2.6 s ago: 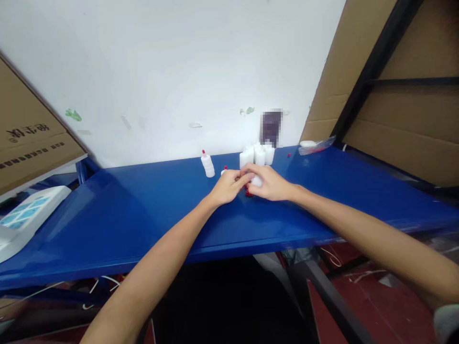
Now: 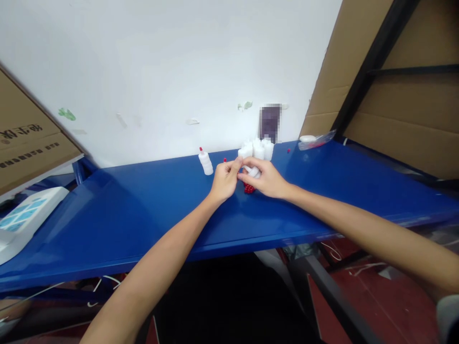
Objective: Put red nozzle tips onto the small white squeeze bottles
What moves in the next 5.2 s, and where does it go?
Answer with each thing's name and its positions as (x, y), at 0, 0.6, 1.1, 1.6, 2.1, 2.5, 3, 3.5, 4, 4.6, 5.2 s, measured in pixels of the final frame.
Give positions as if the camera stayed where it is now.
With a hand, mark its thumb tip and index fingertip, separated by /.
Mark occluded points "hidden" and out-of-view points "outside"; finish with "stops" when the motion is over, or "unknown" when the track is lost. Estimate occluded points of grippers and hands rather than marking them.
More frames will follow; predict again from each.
left hand: (243, 156)/(237, 179) (244, 158)/(237, 183) (243, 159)/(238, 181) (245, 159)/(241, 181) (247, 158)/(244, 177) (245, 164)/(238, 178) (248, 171)/(235, 182) (246, 173)/(232, 183) (245, 168)/(233, 177) (243, 163)/(233, 177) (252, 174)/(251, 180)
right hand: (239, 176)/(238, 172) (239, 180)/(240, 178) (241, 177)/(243, 178) (242, 175)/(244, 176) (246, 167)/(245, 167) (242, 172)/(244, 170) (242, 176)/(245, 176) (240, 179)/(246, 178) (239, 185)/(235, 163) (242, 175)/(240, 167) (250, 163)/(254, 177)

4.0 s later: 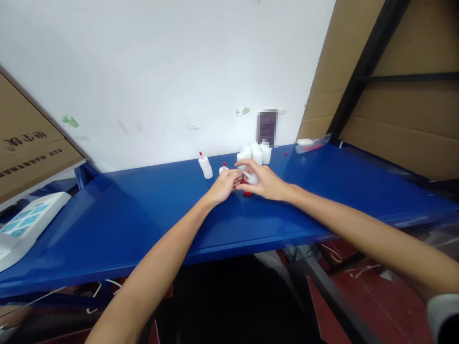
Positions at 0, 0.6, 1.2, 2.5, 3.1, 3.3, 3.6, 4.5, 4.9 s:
left hand: (243, 171)/(232, 181) (241, 167)/(232, 180) (250, 177)/(249, 183) (246, 175)/(247, 180) (227, 165)/(227, 169) (230, 169)/(228, 176) (231, 168)/(229, 178) (230, 168)/(228, 178) (224, 164)/(228, 169)
right hand: (238, 188)/(234, 167) (241, 178)/(239, 171) (248, 167)/(252, 180) (246, 159)/(237, 153) (243, 164)/(236, 159) (244, 166)/(237, 162) (245, 164)/(238, 161) (246, 169)/(241, 172) (247, 169)/(242, 174)

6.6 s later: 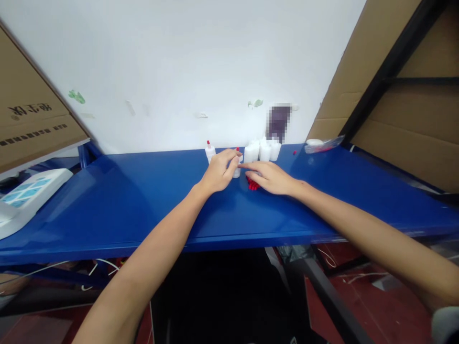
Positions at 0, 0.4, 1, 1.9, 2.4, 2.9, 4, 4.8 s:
white plastic nozzle cap: hidden hidden (264, 168) (261, 173) (260, 175) (259, 177) hidden hidden
left hand: (239, 157)/(243, 159) (239, 159)/(239, 167) (254, 169)/(251, 170) (258, 171)/(247, 183) (257, 172)/(248, 183) (256, 171)/(246, 187) (247, 162)/(238, 178) (215, 153)/(206, 163)
right hand: (248, 173)/(236, 166) (251, 169)/(240, 168) (260, 172)/(259, 163) (254, 175)/(252, 167) (253, 179)/(250, 171) (250, 181)/(244, 170) (261, 162)/(269, 174) (232, 151)/(231, 151)

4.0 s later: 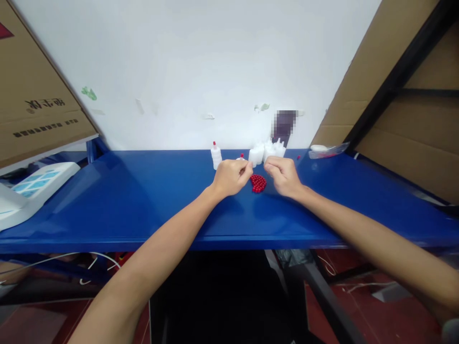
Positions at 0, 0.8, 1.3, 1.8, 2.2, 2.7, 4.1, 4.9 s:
white squeeze bottle with red tip: (241, 164) (239, 166) (240, 165) (240, 165) (240, 165) (240, 165) (228, 156) (228, 156)
left hand: (252, 164)/(243, 179) (221, 153)/(211, 163) (200, 144)/(204, 160) (202, 147)/(206, 152) (205, 148)/(208, 154) (207, 148)/(209, 153) (217, 151)/(218, 151) (251, 179)/(257, 172)
right hand: (266, 165)/(274, 176) (238, 153)/(236, 152) (239, 152)/(239, 152) (238, 152)/(239, 151) (236, 154)/(236, 154) (243, 160)/(245, 160) (232, 172)/(228, 161) (282, 147)/(279, 154)

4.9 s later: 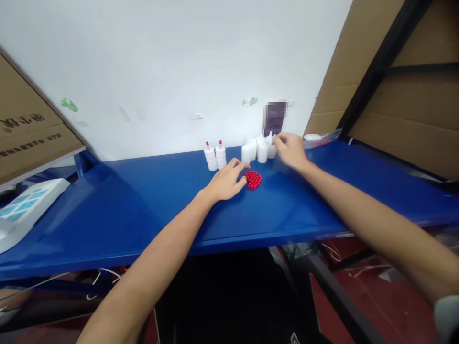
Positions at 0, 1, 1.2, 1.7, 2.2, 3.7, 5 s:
left hand: (246, 177)/(252, 169) (242, 183)/(253, 176) (242, 184)/(253, 176) (239, 181)/(248, 178) (239, 181)/(247, 178) (243, 180)/(248, 181) (239, 179)/(243, 179)
right hand: (275, 140)/(273, 148) (261, 154)/(255, 147) (261, 154)/(255, 147) stops

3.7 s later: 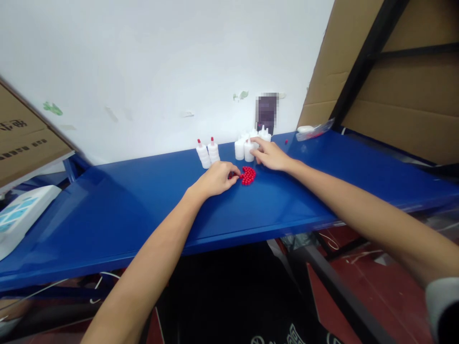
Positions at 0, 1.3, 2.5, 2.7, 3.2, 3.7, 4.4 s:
left hand: (237, 177)/(242, 177) (232, 176)/(236, 175) (228, 179)/(231, 177) (227, 181)/(231, 179) (229, 180)/(230, 179) (230, 180)/(230, 179) (231, 176)/(231, 179)

